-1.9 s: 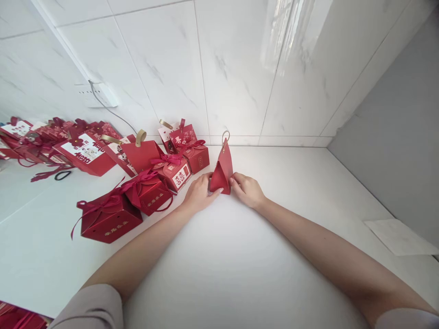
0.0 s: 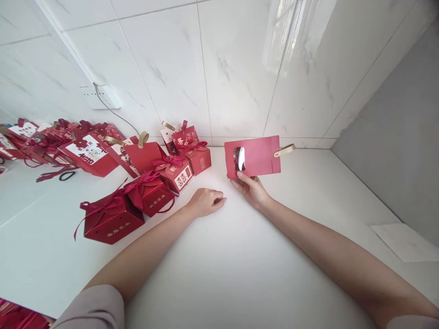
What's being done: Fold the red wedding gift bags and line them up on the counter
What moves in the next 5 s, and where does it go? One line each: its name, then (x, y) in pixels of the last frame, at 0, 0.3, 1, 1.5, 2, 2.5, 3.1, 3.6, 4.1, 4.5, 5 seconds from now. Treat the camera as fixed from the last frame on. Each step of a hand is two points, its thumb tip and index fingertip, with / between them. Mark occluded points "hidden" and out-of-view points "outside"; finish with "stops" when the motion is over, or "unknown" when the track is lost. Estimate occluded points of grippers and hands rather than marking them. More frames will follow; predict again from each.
red window gift bag with gold handle: (252, 157) (238, 163) (228, 165) (231, 168) (221, 160) (214, 156) (219, 158) (216, 168) (220, 176) (224, 179) (221, 177)
left hand: (224, 199)/(217, 206) (225, 199)/(217, 205) (220, 191)/(216, 197) (211, 181)/(214, 173) (213, 182)/(215, 173) (205, 173)/(207, 168) (202, 169)/(212, 170) (207, 173)/(209, 176) (214, 184)/(205, 195) (217, 189)/(207, 198) (218, 188)/(212, 197)
right hand: (239, 173)/(238, 171) (229, 185)/(231, 178) (239, 173)/(235, 176) (253, 167)/(244, 168) (252, 165)/(243, 169) (249, 167)/(242, 169) (232, 183)/(231, 171) (240, 170)/(230, 177) (234, 178)/(233, 174) (236, 179)/(233, 181) (232, 183)/(235, 191)

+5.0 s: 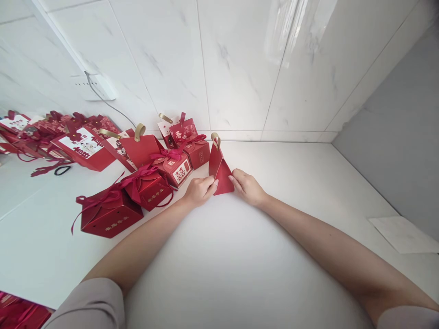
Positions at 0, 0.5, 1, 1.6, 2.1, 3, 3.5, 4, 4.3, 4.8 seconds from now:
red window gift bag with gold handle: (220, 171) (220, 170) (221, 171) (223, 172) (222, 170) (220, 166) (219, 168) (227, 180) (228, 182) (227, 172)
left hand: (217, 183)/(211, 191) (218, 184)/(212, 189) (221, 181)/(213, 188) (217, 185)/(210, 189) (215, 184)/(208, 191) (205, 169)/(211, 168) (204, 170)/(204, 165) (224, 192)/(223, 175) (226, 195)/(226, 174) (219, 181)/(217, 168)
right hand: (231, 177)/(234, 185) (230, 179)/(233, 185) (230, 177)/(235, 184) (232, 179)/(237, 186) (231, 183)/(238, 190) (234, 174)/(231, 181) (235, 176)/(238, 181) (233, 170)/(238, 147) (236, 167)/(229, 147) (238, 168)/(232, 159)

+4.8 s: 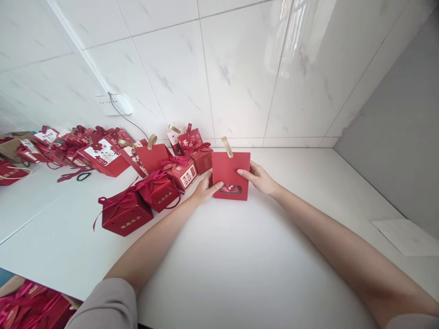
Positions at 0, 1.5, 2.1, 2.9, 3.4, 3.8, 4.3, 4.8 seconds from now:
red window gift bag with gold handle: (230, 175) (229, 183) (230, 186) (230, 187) (231, 187) stops
left hand: (223, 184)/(221, 172) (232, 166)/(232, 167) (233, 175)/(234, 173) (232, 172)/(230, 175) (232, 182)/(232, 175) (230, 181)/(224, 177) stops
right hand: (240, 172)/(234, 164) (242, 151)/(215, 148) (238, 168)/(233, 169) (231, 163)/(236, 172) (235, 162)/(220, 157) (253, 161)/(246, 162) (258, 163)/(254, 167) (252, 165)/(244, 167)

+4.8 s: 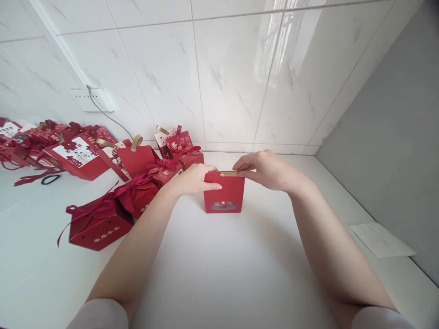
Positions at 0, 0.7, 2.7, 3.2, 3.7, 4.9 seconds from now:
red window gift bag with gold handle: (224, 192) (220, 175) hidden outside outside hidden
left hand: (222, 187)/(214, 184) (205, 166)/(206, 167) unknown
right hand: (244, 173)/(236, 174) (231, 169)/(230, 159) (233, 195)/(232, 189) (231, 200)/(231, 192) (235, 199)/(234, 190) (224, 196)/(224, 191)

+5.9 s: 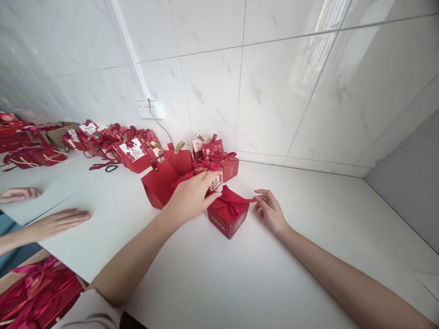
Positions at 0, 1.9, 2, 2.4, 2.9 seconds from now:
red window gift bag with dark red handle: (160, 185) (236, 217) (238, 210) (240, 200) (244, 188)
left hand: (224, 198)/(222, 175) (231, 194)/(228, 193) (236, 192)/(232, 183) (236, 204)/(229, 185) (233, 198)/(235, 186)
right hand: (256, 197)/(256, 193) (242, 219)/(232, 204) unknown

